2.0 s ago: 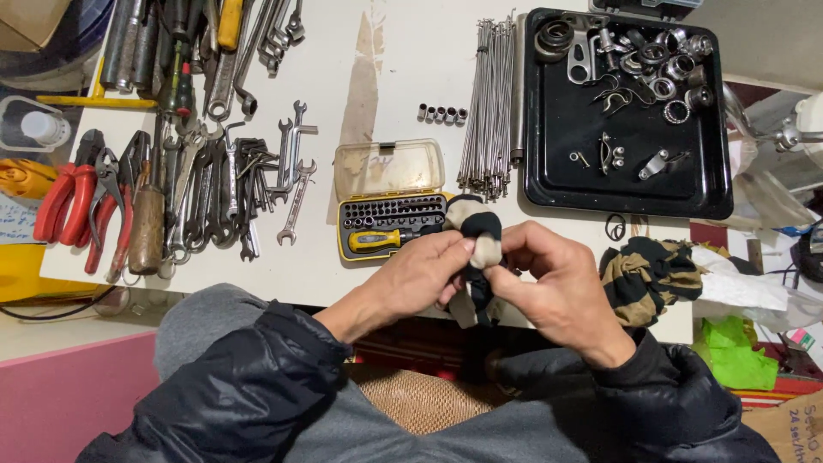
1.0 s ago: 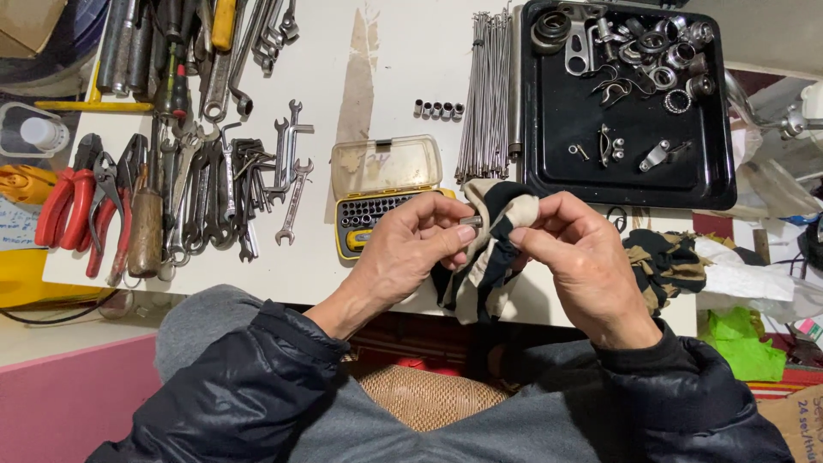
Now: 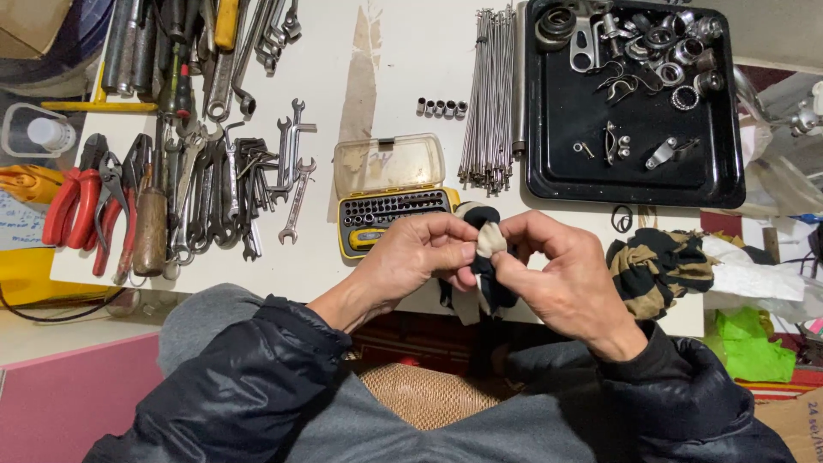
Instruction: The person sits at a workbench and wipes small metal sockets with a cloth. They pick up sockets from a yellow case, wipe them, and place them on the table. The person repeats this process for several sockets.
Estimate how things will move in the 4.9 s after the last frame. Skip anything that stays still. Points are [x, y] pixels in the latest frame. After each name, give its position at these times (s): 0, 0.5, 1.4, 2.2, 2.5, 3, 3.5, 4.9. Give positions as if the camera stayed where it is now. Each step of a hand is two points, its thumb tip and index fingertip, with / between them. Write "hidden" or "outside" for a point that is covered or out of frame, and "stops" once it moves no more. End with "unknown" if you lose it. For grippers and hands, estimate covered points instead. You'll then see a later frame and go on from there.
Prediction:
black and cream striped cloth: [484, 257] [507, 256] [484, 268] [486, 255] [495, 253] [495, 265] stops
small metal socket: [473, 229] [475, 229] hidden hidden hidden hidden [403, 109] [415, 107]
left hand: [476, 249]/[480, 239] [468, 221]/[477, 236] [481, 244]/[475, 271] [478, 246]/[475, 279] [452, 192]/[444, 196] [400, 118]/[401, 110] [395, 113]/[399, 108] [432, 113]/[424, 99]
right hand: [493, 254]/[489, 240] [541, 239]/[533, 217] [503, 261]/[492, 252] [494, 262]/[488, 263] [524, 240]/[527, 243] [521, 264]/[533, 270] [532, 261]/[536, 260] [528, 263]/[536, 264]

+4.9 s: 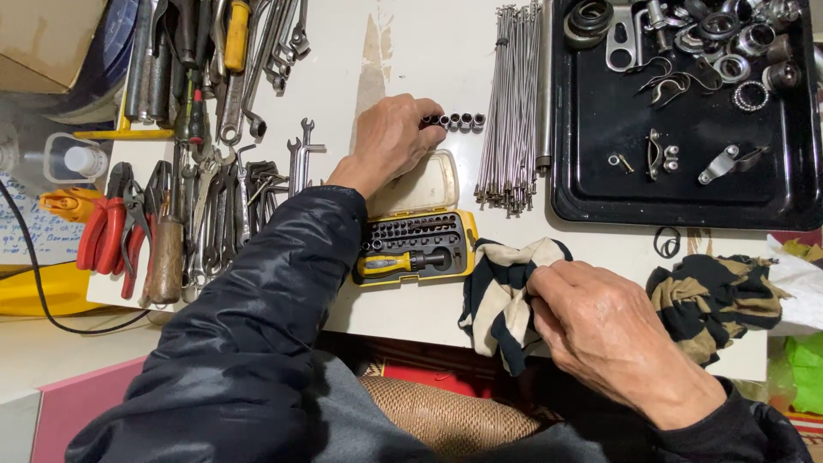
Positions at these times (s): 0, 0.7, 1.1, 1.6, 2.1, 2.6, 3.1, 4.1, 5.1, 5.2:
black and cream striped cloth: [504, 300] [504, 298] [509, 296] [538, 292] [545, 307] [518, 343] [466, 307] stops
left hand: [444, 127]/[436, 111] [444, 127]/[437, 115] [441, 133]/[429, 96] [517, 287]/[534, 208] [518, 289]/[522, 274] [421, 324]/[431, 294] [370, 289]/[343, 221] [372, 279]/[360, 234] [378, 291]/[362, 241] [378, 290]/[362, 240]
right hand: [543, 303]/[553, 305] [544, 301]/[555, 306] [552, 296]/[557, 297] [604, 282]/[594, 271] [596, 310]/[581, 244] [633, 280]/[627, 279] [537, 268]/[568, 278] [375, 250]/[382, 254] [384, 254]/[389, 248] [382, 253]/[392, 256]

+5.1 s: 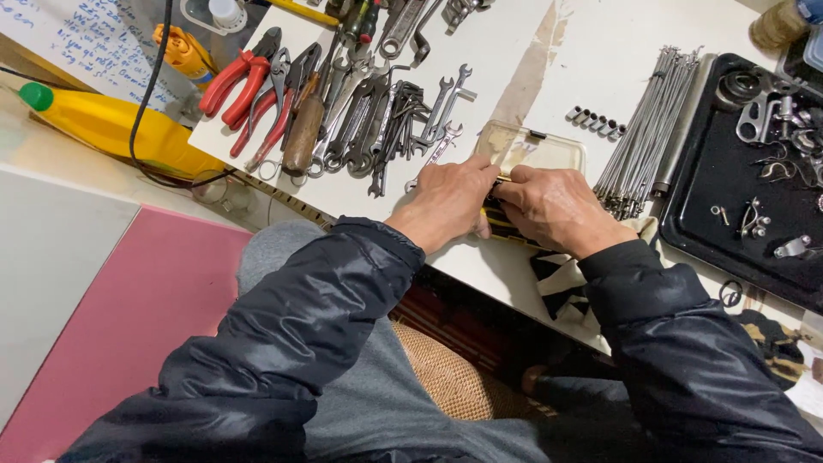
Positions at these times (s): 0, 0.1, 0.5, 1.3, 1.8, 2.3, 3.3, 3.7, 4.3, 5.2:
black and cream striped cloth: [572, 277] [572, 277] [572, 277] [572, 277] [572, 277] [572, 277] [572, 277] [572, 277] [572, 277] [654, 293]
small metal socket: hidden hidden hidden hidden hidden hidden [630, 265] [655, 271] [677, 267] [667, 256]
left hand: [482, 241]/[488, 191] [483, 240]/[489, 190] [484, 240]/[491, 189] [491, 237]/[494, 182] [477, 229]/[490, 186] [476, 224]/[489, 188] [626, 286]/[641, 250] [644, 276]/[658, 256] [645, 261]/[652, 248] [650, 235]/[630, 256]
right hand: [508, 209]/[518, 205] [512, 206]/[521, 212] [507, 208]/[516, 213] [513, 207]/[517, 213] [514, 203]/[512, 204] [512, 207]/[511, 204] [624, 265]/[610, 257] [639, 270]/[627, 259] [649, 295]/[669, 275] [704, 294]/[690, 288]

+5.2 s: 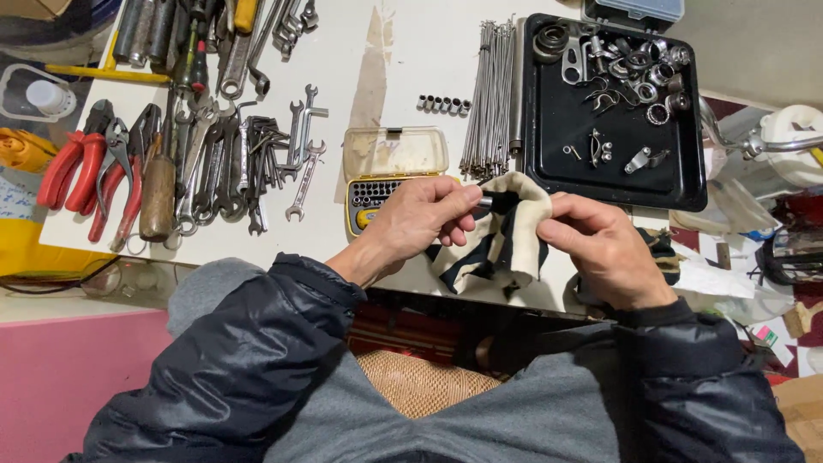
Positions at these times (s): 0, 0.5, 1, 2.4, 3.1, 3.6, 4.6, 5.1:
black and cream striped cloth: [502, 237] [479, 229] [479, 244] [481, 257] [480, 256] [476, 243] stops
small metal socket: [485, 202] hidden hidden hidden hidden hidden [461, 198] hidden
left hand: [478, 188]/[476, 211] [478, 202]/[473, 223] [477, 214]/[475, 224] [487, 219]/[477, 229] [481, 216]/[470, 230] [473, 210]/[468, 230] [464, 203]/[467, 194] [470, 213]/[473, 207]
right hand: [540, 223]/[530, 222] [488, 229]/[493, 209] [485, 232]/[487, 213] [492, 232]/[496, 227] [490, 231]/[498, 228] [482, 225]/[480, 209] [480, 214]/[482, 199] [482, 226]/[481, 209]

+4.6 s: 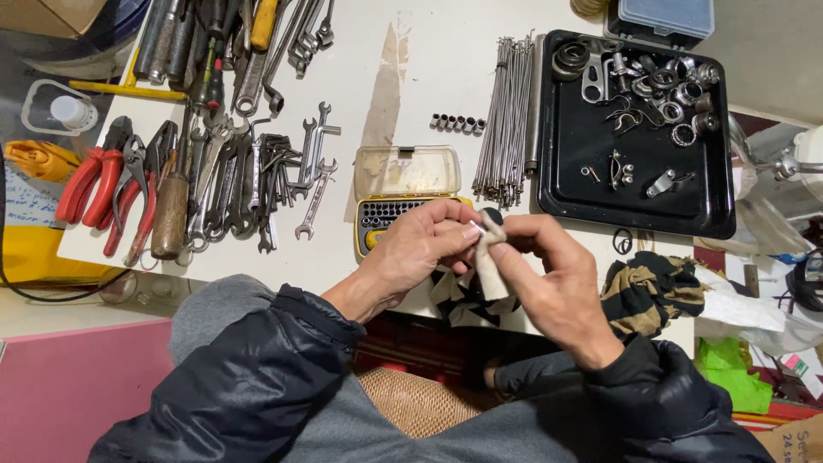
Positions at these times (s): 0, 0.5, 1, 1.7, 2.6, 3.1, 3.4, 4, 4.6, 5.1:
black and cream striped cloth: [484, 270] [485, 275] [486, 282] [498, 285] [509, 307] [499, 305] [500, 305] [494, 294] [482, 286] [496, 289]
small metal socket: [475, 226] hidden hidden [494, 249] hidden hidden hidden hidden hidden hidden
left hand: [478, 233]/[481, 222] [483, 243]/[487, 235] [485, 251]/[487, 240] [494, 254]/[494, 241] [499, 269]/[479, 273] [489, 255]/[474, 286] [494, 250]/[475, 282] [487, 251]/[482, 265] [479, 238]/[478, 261] [487, 245]/[485, 266]
right hand: [494, 247]/[496, 232] [495, 258]/[495, 241] [495, 257]/[494, 241] [508, 256]/[502, 243] [505, 265]/[503, 262] [495, 273]/[495, 266] [495, 274]/[495, 264] [496, 270]/[494, 263] [491, 260]/[488, 242] [503, 260]/[500, 246]

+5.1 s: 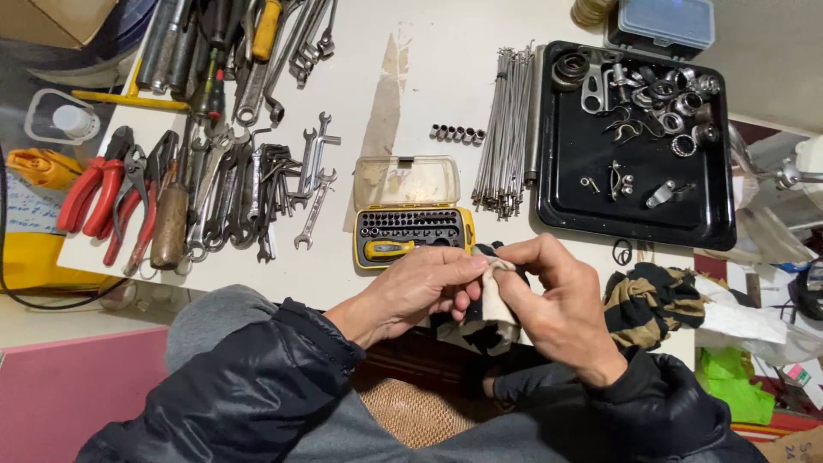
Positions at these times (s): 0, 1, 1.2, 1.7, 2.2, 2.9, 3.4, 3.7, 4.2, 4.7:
right hand: [501, 274]/[498, 259] [483, 267]/[486, 263] [496, 266]/[498, 255] [501, 263]/[501, 251] [486, 262]/[486, 244] [489, 263]/[486, 255] [494, 257]/[487, 247] [503, 249]/[489, 257] [509, 245]/[494, 261] [521, 241]/[517, 224]

